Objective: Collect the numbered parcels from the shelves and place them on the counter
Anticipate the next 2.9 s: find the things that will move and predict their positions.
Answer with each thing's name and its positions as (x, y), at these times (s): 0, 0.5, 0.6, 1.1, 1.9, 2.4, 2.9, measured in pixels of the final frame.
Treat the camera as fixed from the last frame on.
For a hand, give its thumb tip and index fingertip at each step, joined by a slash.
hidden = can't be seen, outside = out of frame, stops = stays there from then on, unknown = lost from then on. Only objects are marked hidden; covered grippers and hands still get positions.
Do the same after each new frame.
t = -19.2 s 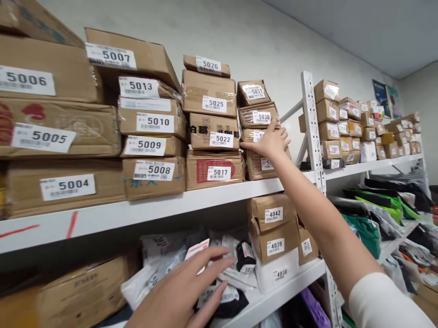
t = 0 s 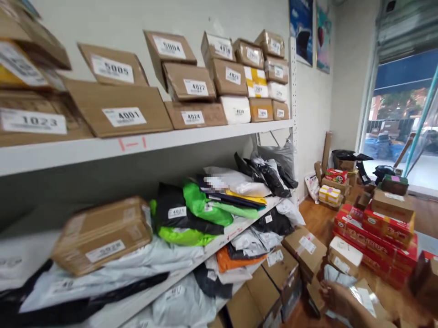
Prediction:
small cardboard box 5012: (272, 44) (272, 44) (272, 44) (272, 44) (270, 48) (281, 47) (282, 51)

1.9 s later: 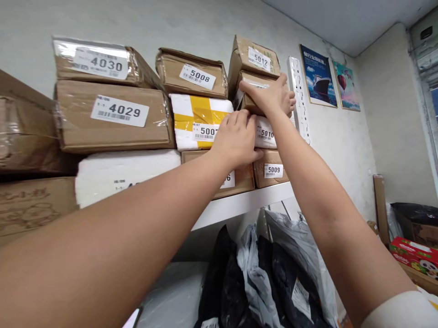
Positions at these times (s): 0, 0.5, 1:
small cardboard box 5011: (260, 93) (270, 85) (277, 87)
small cardboard box 5012: (255, 61) (267, 43) (274, 52)
white parcel 5010: (264, 133) (271, 132) (275, 129)
left hand: (258, 150)/(253, 119) (255, 144)/(259, 118) (271, 143)/(265, 111)
right hand: (242, 82)/(269, 78) (254, 66)/(298, 63) (264, 78)/(304, 69)

